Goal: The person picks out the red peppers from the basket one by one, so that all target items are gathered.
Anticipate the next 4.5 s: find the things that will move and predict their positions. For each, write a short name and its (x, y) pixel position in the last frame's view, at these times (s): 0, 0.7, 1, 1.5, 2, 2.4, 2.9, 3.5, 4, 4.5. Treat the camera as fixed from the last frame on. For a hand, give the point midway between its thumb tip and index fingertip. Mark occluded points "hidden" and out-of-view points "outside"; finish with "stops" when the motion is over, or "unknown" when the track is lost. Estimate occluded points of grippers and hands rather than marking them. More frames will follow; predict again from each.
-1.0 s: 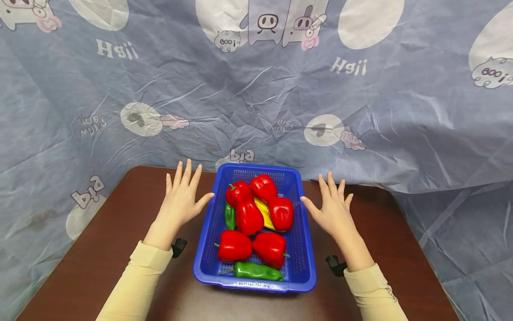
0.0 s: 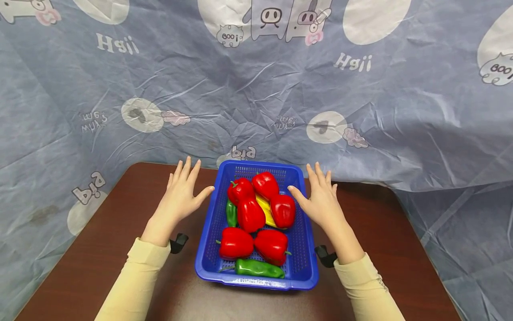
red bell pepper: (283, 211) (283, 211) (283, 211) (283, 211) (281, 208) (282, 207) (283, 207) (287, 201) (312, 193) (333, 200)
right hand: (305, 176) (290, 184) (291, 186) (289, 193) (286, 200) (285, 204) (286, 203) (294, 195) (324, 188) (348, 195)

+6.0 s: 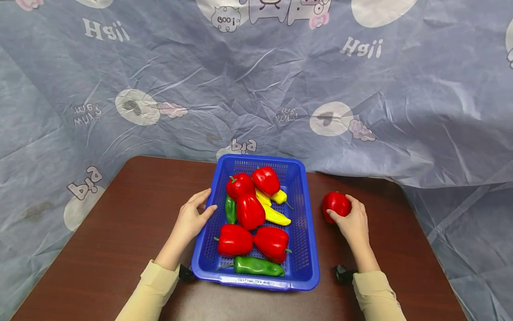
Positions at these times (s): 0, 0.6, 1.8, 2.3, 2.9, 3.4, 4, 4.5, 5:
red bell pepper: (250, 212) (250, 212) (250, 212) (250, 212) (250, 212) (251, 212) (251, 212) (254, 209) (266, 193)
right hand: (347, 203) (348, 205) (309, 179) (273, 191) (259, 202) (257, 208) (259, 209) (262, 207) (278, 192)

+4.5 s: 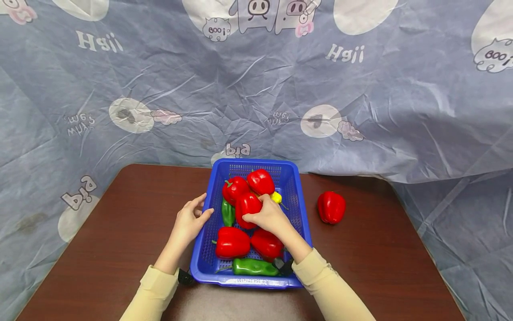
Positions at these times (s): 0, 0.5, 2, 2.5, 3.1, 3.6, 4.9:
red bell pepper: (249, 210) (260, 195) (364, 197) (365, 209) (360, 211) (356, 212) (356, 210)
right hand: (257, 208) (272, 192) (378, 197) (382, 208) (375, 209) (368, 207) (374, 204)

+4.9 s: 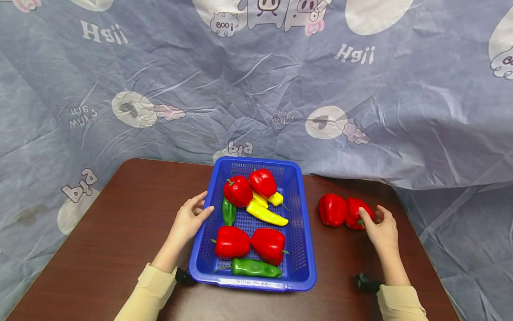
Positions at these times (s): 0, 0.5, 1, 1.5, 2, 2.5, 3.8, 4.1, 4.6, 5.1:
right hand: (378, 208) (365, 190) (343, 174) (314, 165) (290, 169) (276, 176) (270, 179) (270, 182) (274, 182) (282, 178)

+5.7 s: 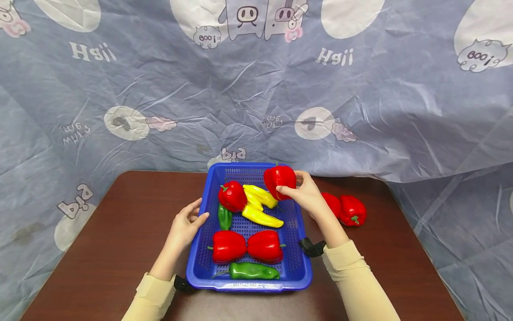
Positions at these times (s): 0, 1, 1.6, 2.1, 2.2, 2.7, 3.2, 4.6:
red bell pepper: (280, 182) (329, 211) (333, 230) (334, 238) stops
right hand: (292, 179) (343, 210) (347, 231) (347, 236) (346, 236) (344, 236) (345, 235) (329, 200)

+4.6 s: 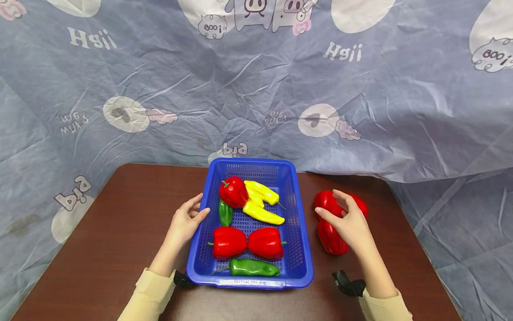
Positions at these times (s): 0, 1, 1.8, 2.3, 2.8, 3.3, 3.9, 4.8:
red bell pepper: (233, 192) (233, 192) (233, 192) (233, 192) (234, 193) (235, 191) (241, 185) (262, 174)
right hand: (333, 199) (277, 181) (247, 181) (244, 184) (242, 187) (243, 186) (251, 178) (273, 169)

